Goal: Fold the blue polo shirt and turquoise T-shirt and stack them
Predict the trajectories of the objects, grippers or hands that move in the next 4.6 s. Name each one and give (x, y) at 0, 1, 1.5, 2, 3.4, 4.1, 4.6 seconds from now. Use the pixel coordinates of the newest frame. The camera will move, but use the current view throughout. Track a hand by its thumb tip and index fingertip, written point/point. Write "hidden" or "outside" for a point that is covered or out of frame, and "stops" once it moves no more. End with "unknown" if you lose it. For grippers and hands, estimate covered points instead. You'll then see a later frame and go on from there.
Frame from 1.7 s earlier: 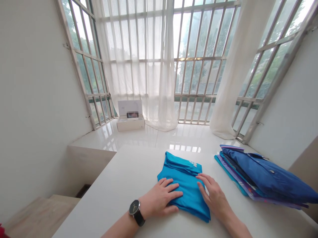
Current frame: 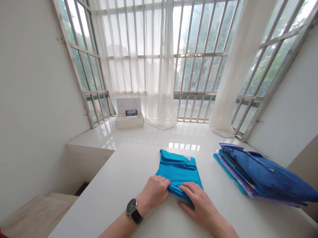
turquoise T-shirt with white logos: (179, 173) (178, 173) (178, 175) (177, 180) stops
right hand: (183, 202)/(178, 190) (189, 192)/(184, 187) (197, 197)/(190, 191) (193, 188)/(192, 182) (193, 182)/(199, 191) (194, 181)/(200, 192) (193, 180)/(202, 194)

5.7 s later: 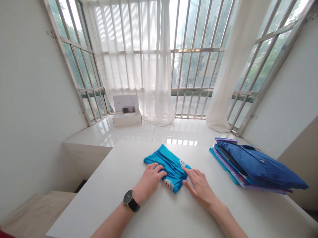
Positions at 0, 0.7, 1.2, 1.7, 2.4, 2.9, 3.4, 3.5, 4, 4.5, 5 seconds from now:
turquoise T-shirt with white logos: (168, 167) (179, 172) (182, 181) (181, 183) (179, 183) stops
left hand: (159, 176)/(167, 176) (165, 179)/(165, 171) (164, 174)/(167, 173) (164, 175)/(164, 176) (162, 172)/(166, 165) (162, 171)/(166, 168) (161, 171)/(163, 171) (162, 173)/(163, 172) (162, 174)/(161, 175) (160, 174)/(158, 176) (160, 172)/(164, 171)
right hand: (183, 181)/(180, 170) (180, 185)/(178, 184) (175, 195)/(171, 194) (185, 182)/(187, 185) (188, 179)/(187, 172) (190, 177)/(187, 174) (196, 178)/(189, 175) (197, 179)/(190, 176) (195, 179)/(191, 181) (196, 182)/(191, 183) (195, 182)/(192, 183)

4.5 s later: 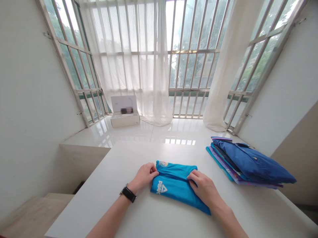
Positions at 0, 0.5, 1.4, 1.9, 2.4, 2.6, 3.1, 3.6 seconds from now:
turquoise T-shirt with white logos: (176, 182) (175, 182) (176, 182) (176, 184) (173, 189) stops
left hand: (158, 173)/(156, 174) (158, 171)/(161, 170) (178, 181)/(179, 170) (174, 182)/(175, 170) (171, 197)/(169, 177) (169, 191)/(169, 177) (155, 189)/(150, 193) (158, 186)/(155, 183)
right hand: (192, 180)/(188, 181) (191, 180)/(188, 181) (176, 176)/(176, 170) (179, 178)/(181, 167) (175, 185)/(178, 170) (174, 188)/(178, 170) stops

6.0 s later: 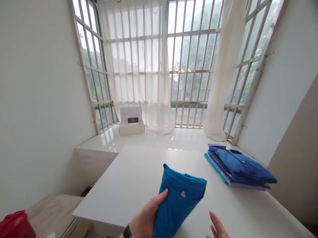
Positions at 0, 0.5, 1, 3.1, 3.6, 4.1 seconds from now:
turquoise T-shirt with white logos: (179, 200) (170, 197) (175, 201) (233, 157) (213, 160) (178, 166)
left hand: (168, 189)/(182, 200) (153, 184)/(165, 184) (158, 183)/(177, 187) (171, 189)/(177, 196) (171, 189)/(178, 196) (171, 178)/(170, 168)

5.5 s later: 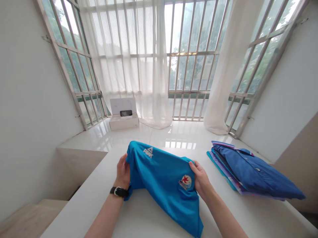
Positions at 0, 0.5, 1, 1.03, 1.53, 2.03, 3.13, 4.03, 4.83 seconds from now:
turquoise T-shirt with white logos: (166, 182) (163, 183) (162, 185) (162, 184) (137, 170) (134, 172) (97, 234) stops
blue polo shirt: (258, 173) (258, 173) (258, 173) (258, 173) (248, 173) hidden hidden (137, 219) (135, 212)
dark navy garment with patterned panel: hidden hidden hidden hidden hidden hidden (282, 204) (237, 162) hidden
left hand: (130, 153)/(135, 152) (134, 155)/(129, 147) (159, 171)/(158, 174) (158, 168)/(157, 172) (144, 159)/(144, 151) (154, 165)/(154, 160) (112, 132)/(113, 126) (134, 168)/(139, 160) (138, 185)/(143, 176)
right hand: (189, 162)/(187, 163) (188, 164)/(188, 162) (228, 154)/(225, 150) (234, 153)/(230, 149) (247, 163)/(247, 168) unknown

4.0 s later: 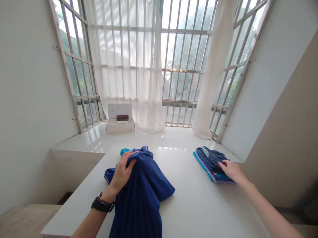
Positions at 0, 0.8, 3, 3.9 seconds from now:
blue polo shirt: (141, 188) (136, 193) (155, 193) (155, 193)
dark navy garment with patterned panel: (215, 159) hidden (134, 198) (121, 171)
left hand: (136, 159)/(139, 154) (136, 177)/(141, 170) (121, 169)/(122, 159) (140, 177)/(142, 166)

